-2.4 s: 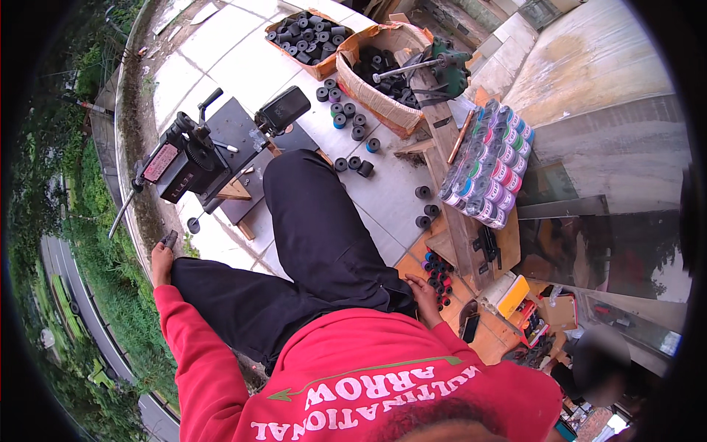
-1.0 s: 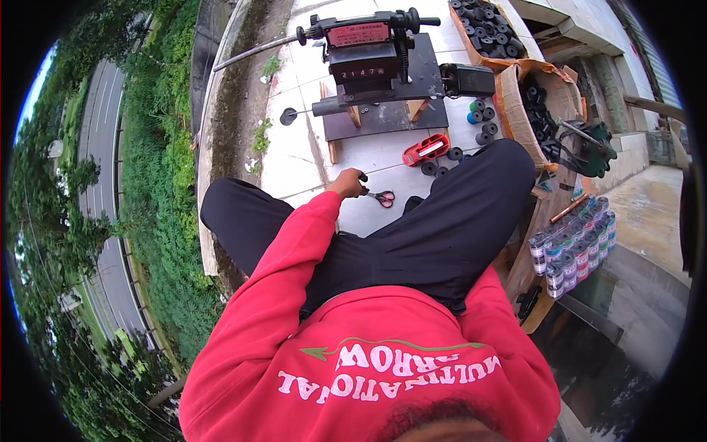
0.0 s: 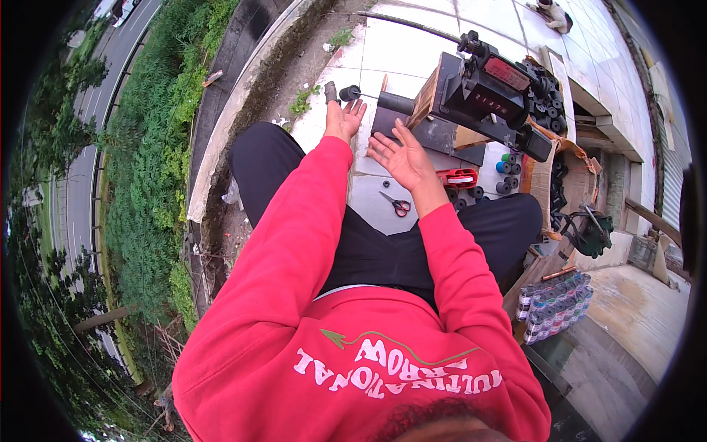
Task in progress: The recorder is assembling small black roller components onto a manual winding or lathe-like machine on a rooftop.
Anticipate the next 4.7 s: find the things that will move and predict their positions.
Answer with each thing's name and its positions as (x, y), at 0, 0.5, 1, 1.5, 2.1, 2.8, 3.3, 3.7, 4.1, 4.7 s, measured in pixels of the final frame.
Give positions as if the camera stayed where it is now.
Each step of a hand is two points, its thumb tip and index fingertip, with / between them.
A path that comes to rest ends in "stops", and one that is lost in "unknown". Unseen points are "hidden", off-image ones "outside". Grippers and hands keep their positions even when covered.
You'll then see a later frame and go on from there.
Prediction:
black plastic spool: (350, 93) (352, 93) (313, 83) (310, 75) (342, 71) (294, 72) (427, 154) (546, 209) (529, 238) (522, 222)
black plastic spool: (387, 101) (386, 101) (330, 88) (325, 80) (346, 98) (308, 101) (433, 182) (540, 231) (516, 177) (503, 122)
black plastic spool: (404, 106) (400, 105) (347, 95) (336, 94) hidden hidden (458, 193) (539, 254) (509, 192) hidden
left hand: (331, 93)/(338, 103) (346, 85)/(344, 87) (320, 87)/(319, 84) (316, 83)/(303, 70) (347, 83)/(337, 67) (299, 85)/(288, 75) (419, 163)/(407, 135) (529, 211)/(538, 178) (504, 246)/(529, 223) (501, 241)/(523, 214)
right hand: (401, 123)/(395, 128) (408, 99)/(393, 106) (350, 88)/(347, 93) (334, 83)/(329, 87) (342, 92)/(341, 93) (307, 85)/(301, 88) (428, 190)/(425, 168) (534, 235)/(535, 219) (519, 180)/(509, 175) (491, 123)/(500, 119)

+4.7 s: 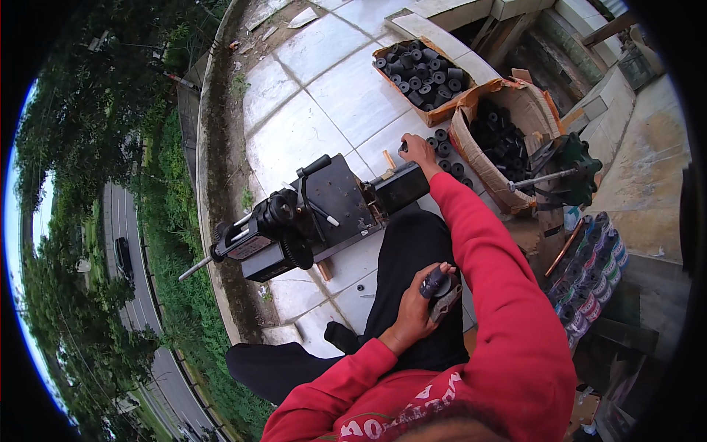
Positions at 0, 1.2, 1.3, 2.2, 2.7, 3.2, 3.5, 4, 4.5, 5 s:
black plastic spool: (442, 284) (448, 232) (452, 219) (462, 239) (461, 239) (486, 248) (380, 305) (333, 318) (314, 311) (254, 262)
left hand: (452, 298)/(447, 266) (440, 263)/(431, 220) (439, 262)/(428, 219) (441, 271)/(452, 251) (429, 264)/(436, 251) (443, 303)/(438, 261) (391, 321)/(370, 280) (311, 319)/(333, 309) (295, 310)/(313, 304) (246, 261)/(255, 264)
right hand: (402, 152)/(406, 139) (448, 239)/(460, 217) (446, 224)/(457, 207) (466, 237)/(463, 229) (458, 248)/(469, 231) (473, 262)/(494, 243) (391, 323)/(387, 297) (351, 333)/(341, 301) (335, 322)/(329, 308) (331, 316)/(325, 305)

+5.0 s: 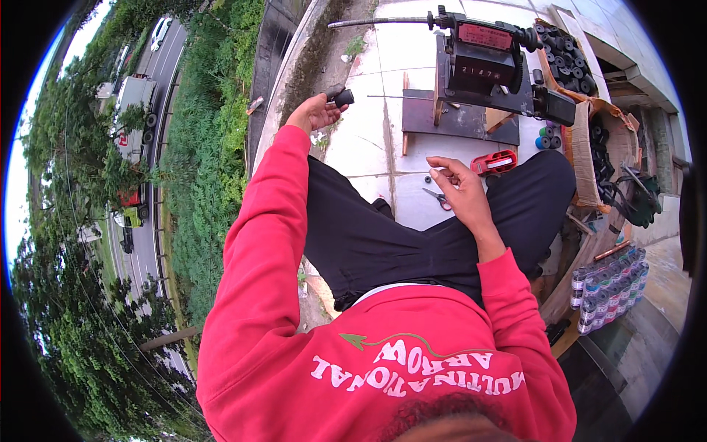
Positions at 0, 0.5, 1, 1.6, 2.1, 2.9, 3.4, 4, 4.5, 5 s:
black plastic spool: (344, 97) (360, 98) (373, 97) (404, 98) hidden hidden hidden hidden hidden hidden
black plastic spool: (523, 174) (523, 174) (523, 174) (523, 174) (523, 174) (523, 174) (524, 174) (541, 173) stops
left hand: (337, 90)/(343, 100) (352, 96)/(355, 102) (358, 96)/(365, 104) (389, 93)/(397, 105) (384, 88)/(374, 106) (333, 118)/(335, 108) (328, 123)/(329, 114) (328, 122)/(328, 113) (333, 123)/(332, 116) (334, 124)/(332, 118)
right hand: (434, 174)/(432, 161) (433, 174)/(430, 164) (437, 177)/(434, 166) (443, 186)/(442, 176) (547, 227)/(548, 229) (544, 175)/(555, 167) (524, 170)/(531, 157) (531, 175)/(539, 170) (540, 188)/(551, 178) (545, 170)/(556, 166)

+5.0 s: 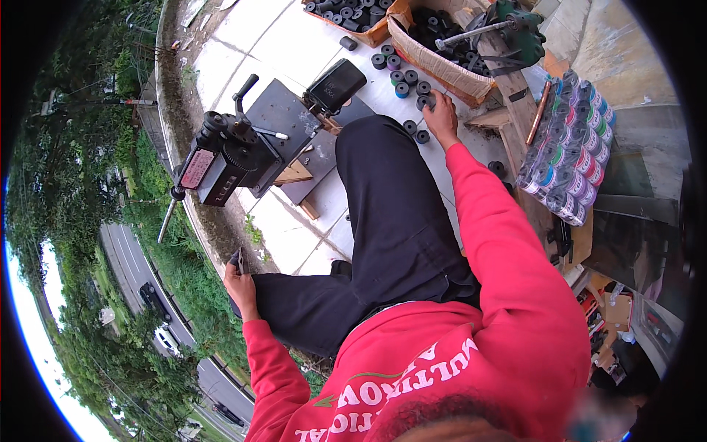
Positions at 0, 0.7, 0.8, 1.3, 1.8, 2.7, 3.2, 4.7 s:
black plastic spool: (379, 61) (379, 61) (378, 60) (374, 76) (346, 126) (294, 238) (230, 297) (234, 307)
left hand: (242, 258)/(239, 254) (241, 270)/(240, 268) (242, 274)/(241, 272) (297, 244)/(295, 234) (361, 194)/(367, 189) (281, 248)/(285, 238) (239, 304)/(215, 303) (245, 311)/(222, 313)
right hand: (426, 108)/(432, 92) (395, 77)/(391, 62) (387, 71)/(380, 59) (375, 81)/(376, 67) (390, 150)/(383, 139) (431, 105)/(437, 97) (428, 87)/(414, 77) (441, 102)/(438, 83)

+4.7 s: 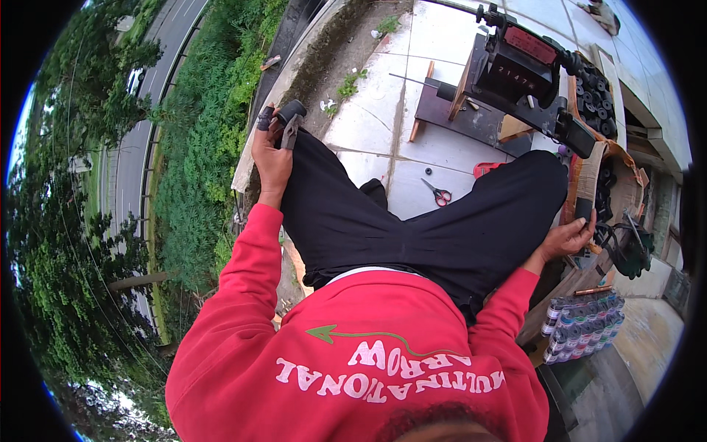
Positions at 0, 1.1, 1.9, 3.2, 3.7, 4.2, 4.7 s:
black plastic spool: (291, 113) (259, 65) (249, 53) (352, 40) (361, 66) (375, 76) (386, 76)
black plastic spool: (583, 210) (427, 191) (424, 180) (426, 185) (436, 188) stops
left hand: (294, 127)/(274, 103) (239, 78)/(252, 67) (217, 78)/(250, 44) (332, 46)/(337, 42) (354, 60)/(354, 65) (363, 74)/(365, 76) (378, 68)/(374, 75)
right hand: (584, 220)/(593, 211) (430, 187)/(432, 185) (425, 180)/(426, 176) (422, 179)/(424, 177) (433, 180)/(432, 178) (429, 177)/(429, 176) (434, 180)/(434, 179)

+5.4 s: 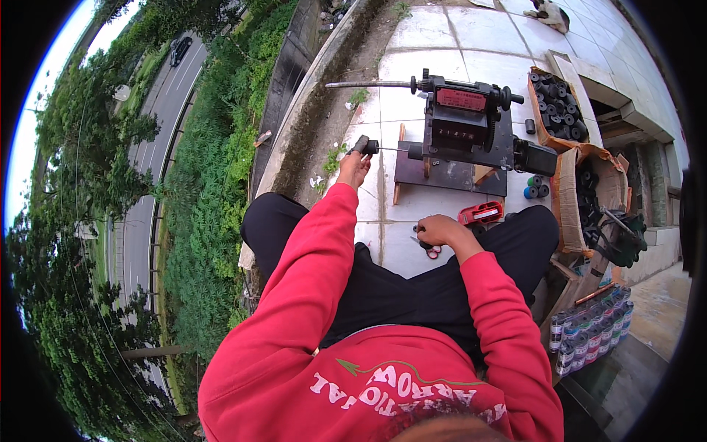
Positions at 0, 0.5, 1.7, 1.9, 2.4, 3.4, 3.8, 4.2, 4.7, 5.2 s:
black plastic spool: (370, 147) (392, 149) (402, 149) stops
black plastic spool: (425, 240) (425, 239) (397, 184) (392, 183) (356, 153) (385, 148) (384, 148) (385, 148) (385, 148) (353, 145)
left hand: (360, 149)/(358, 149) (383, 147)/(380, 148) (385, 177)/(397, 174) (380, 176)/(387, 171) (348, 151)/(353, 154) (376, 150)/(371, 147) (368, 143)/(375, 148) (359, 142)/(374, 150) (370, 145)/(377, 148) (348, 149)/(348, 146)
right hand: (422, 236)/(423, 235) (422, 235)/(422, 233) (400, 192)/(399, 167) (395, 192)/(399, 162) (406, 221)/(400, 202) (415, 223)/(409, 207) (418, 223)/(413, 207) unknown

